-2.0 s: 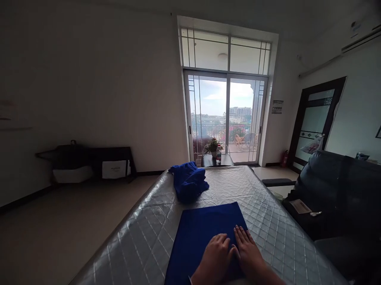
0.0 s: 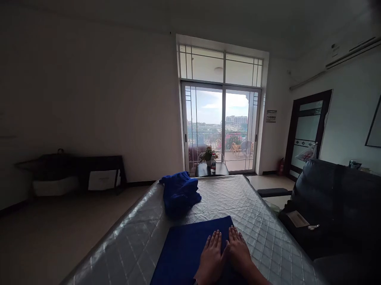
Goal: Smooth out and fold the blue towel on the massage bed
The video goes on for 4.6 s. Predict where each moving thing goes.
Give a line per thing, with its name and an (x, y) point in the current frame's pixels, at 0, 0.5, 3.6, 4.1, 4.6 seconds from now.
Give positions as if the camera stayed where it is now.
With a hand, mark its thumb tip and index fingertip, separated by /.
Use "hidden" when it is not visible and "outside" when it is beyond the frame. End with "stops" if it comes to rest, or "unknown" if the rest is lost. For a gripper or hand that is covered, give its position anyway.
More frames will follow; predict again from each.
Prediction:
right hand: (228, 245)/(228, 231) (227, 244)/(228, 231) (223, 230)/(225, 219) (224, 234)/(225, 223) (224, 240)/(227, 228)

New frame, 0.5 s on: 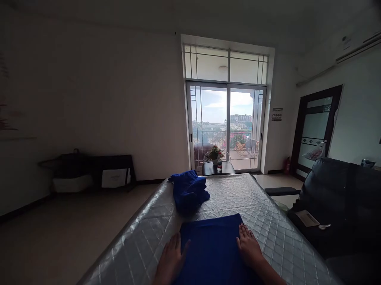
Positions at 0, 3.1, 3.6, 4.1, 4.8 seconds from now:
right hand: (238, 239)/(239, 227) (234, 226)/(235, 216) (235, 230)/(235, 219) (236, 236)/(238, 224) (236, 236)/(237, 224)

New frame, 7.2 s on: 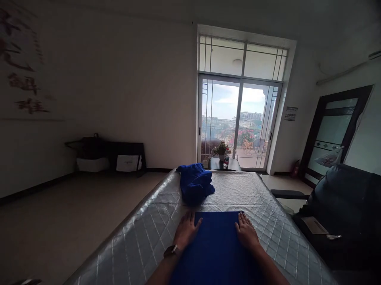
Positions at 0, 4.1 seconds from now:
flat blue towel: (217, 248) (214, 231)
right hand: (237, 225)/(239, 215) (242, 210)/(242, 210)

